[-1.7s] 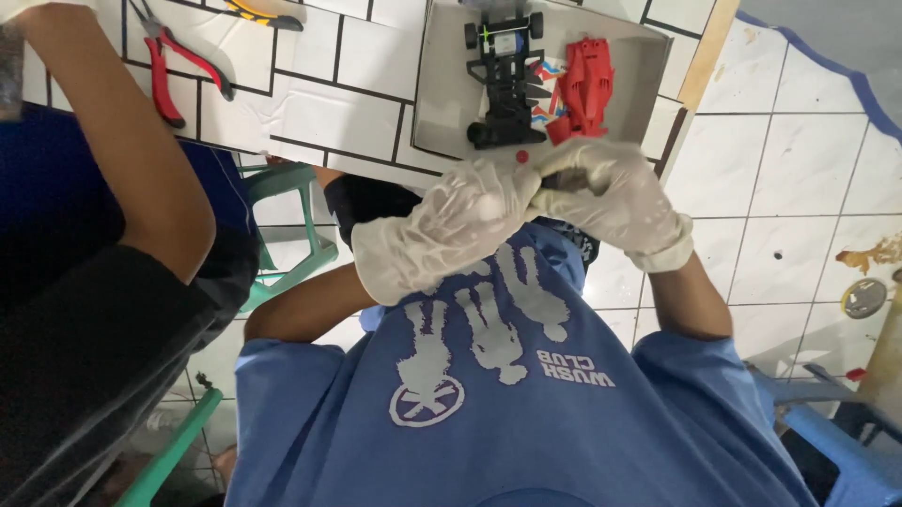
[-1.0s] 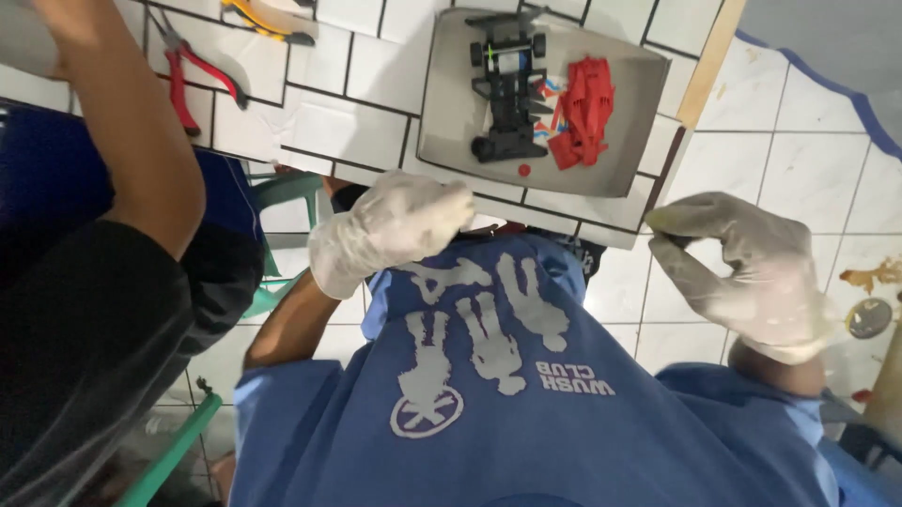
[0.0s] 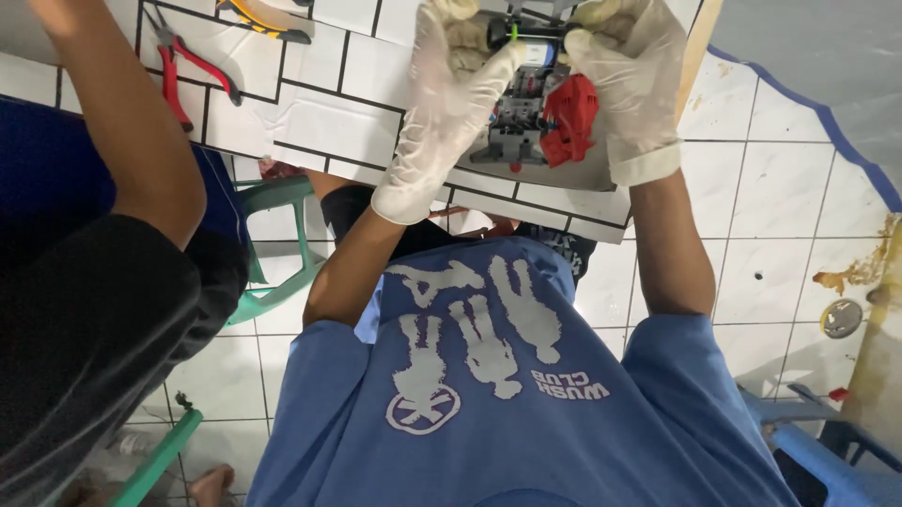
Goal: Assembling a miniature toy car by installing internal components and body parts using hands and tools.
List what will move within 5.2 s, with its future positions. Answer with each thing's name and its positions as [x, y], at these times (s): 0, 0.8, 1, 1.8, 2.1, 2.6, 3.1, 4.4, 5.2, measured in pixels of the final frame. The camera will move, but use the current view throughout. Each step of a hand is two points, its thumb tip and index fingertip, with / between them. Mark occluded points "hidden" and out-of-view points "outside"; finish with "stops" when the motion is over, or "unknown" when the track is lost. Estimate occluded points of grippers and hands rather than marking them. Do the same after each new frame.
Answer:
black toy car chassis: [524, 77] [436, 195] [469, 144] [540, 142] [552, 134] [559, 131] [564, 144] [642, 107] [522, 71]
small black wheel: [567, 41] [533, 133] [528, 117] [509, 59] stops
small black wheel: [496, 32] hidden hidden [450, 107] [446, 125] stops
thin metal axle: hidden hidden hidden [501, 109] [519, 100] [519, 99] [511, 125] [479, 91] hidden
small green gear: [514, 31] hidden hidden [528, 112] [542, 100] [539, 101] [540, 116] [603, 74] hidden
left hand: [526, 52]/[490, 18] [439, 134]/[446, 132] [446, 79]/[456, 108] [437, 79]/[457, 79] [436, 60]/[441, 72] [495, 107]/[487, 108] [500, 136]/[486, 147] [480, 108]/[484, 119] [502, 121]/[500, 88]
right hand: [569, 41]/[585, 22] [536, 157]/[536, 125] [542, 108]/[541, 58] [535, 107]/[558, 134] [549, 94]/[550, 99] [547, 94]/[598, 132] [552, 116]/[541, 121] [623, 70]/[609, 82] [576, 10]/[535, 22]

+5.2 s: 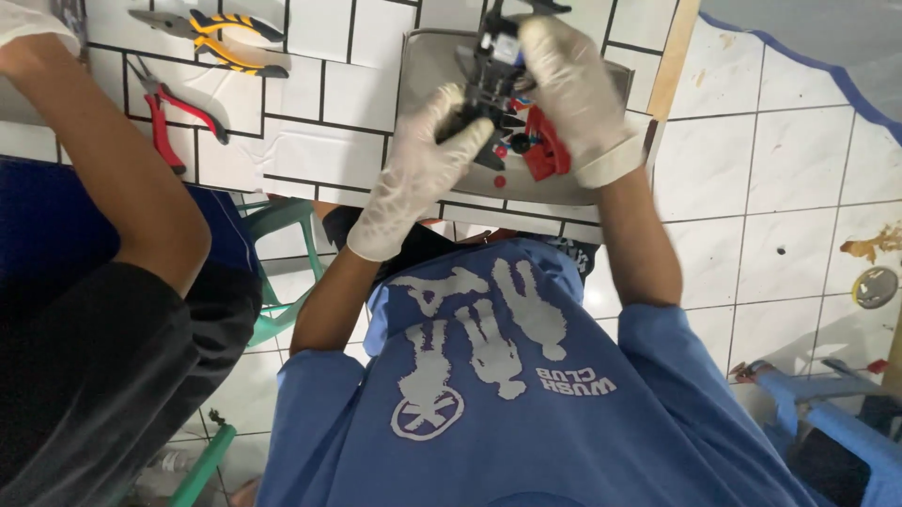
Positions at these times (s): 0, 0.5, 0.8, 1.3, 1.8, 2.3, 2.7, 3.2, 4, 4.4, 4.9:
black toy car chassis: [493, 82] [468, 101] [469, 103] [482, 97] [491, 95] [506, 95] [506, 91] [513, 100] [519, 111] [486, 115] [508, 118]
left hand: [484, 129]/[479, 96] [461, 157]/[448, 129] [470, 164]/[451, 132] [473, 149]/[463, 125] [493, 148]/[473, 118] [493, 145]/[478, 104] [480, 97]/[421, 167] [493, 143]/[473, 121] [493, 150]/[495, 121] [475, 161]/[450, 112] [490, 170]/[481, 135]

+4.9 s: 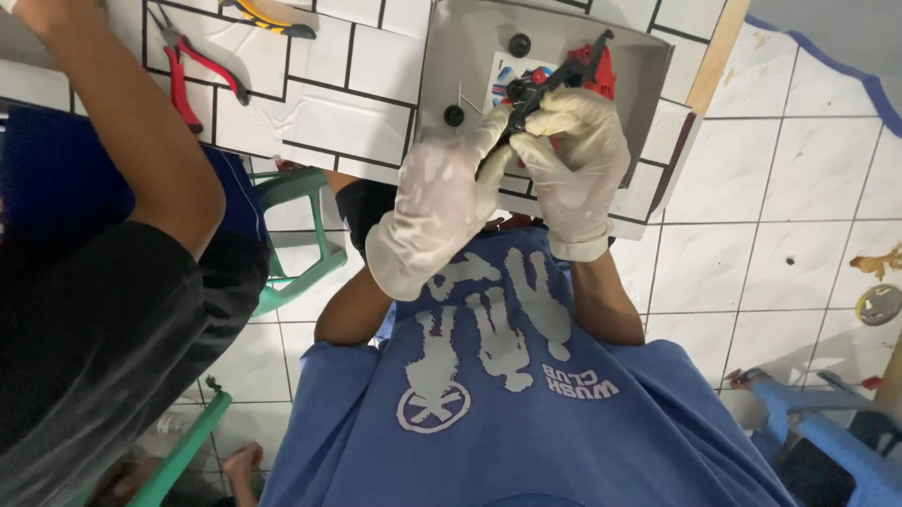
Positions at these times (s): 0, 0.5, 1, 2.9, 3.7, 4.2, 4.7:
black toy car chassis: [538, 96] [507, 54] [509, 48] [447, 63] [488, 118] [499, 126] [501, 129]
left hand: [513, 151]/[507, 112] [486, 103]/[483, 65] [509, 137]/[476, 48] [445, 93]/[456, 106] [461, 138]/[501, 89] [526, 166]/[528, 137] [511, 149]/[515, 94]
right hand: [515, 130]/[547, 103] [543, 104]/[561, 90] [554, 83]/[564, 56] [556, 102]/[569, 66] [544, 74]/[541, 32] [527, 119]/[518, 86] [530, 89]/[525, 128]

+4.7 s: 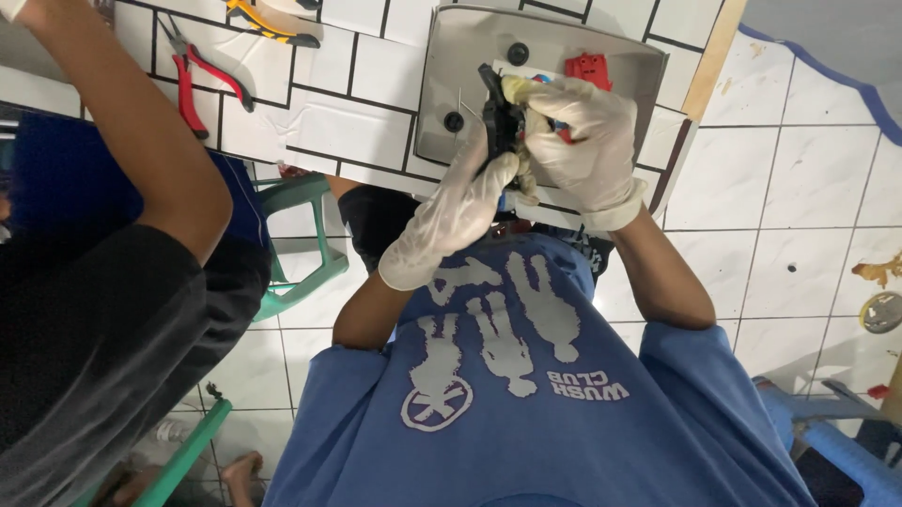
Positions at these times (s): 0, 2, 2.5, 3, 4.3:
black toy car chassis: [502, 134] [485, 81] [448, 79] [443, 90] [440, 89]
left hand: [512, 153]/[516, 100] [478, 115]/[491, 85] [422, 51]/[447, 54] [424, 103]/[447, 90] [415, 95]/[429, 72]
right hand: [530, 95]/[526, 133] [500, 75]/[497, 63] [540, 75]/[528, 65] [476, 129]/[500, 88] [496, 97]/[481, 88]

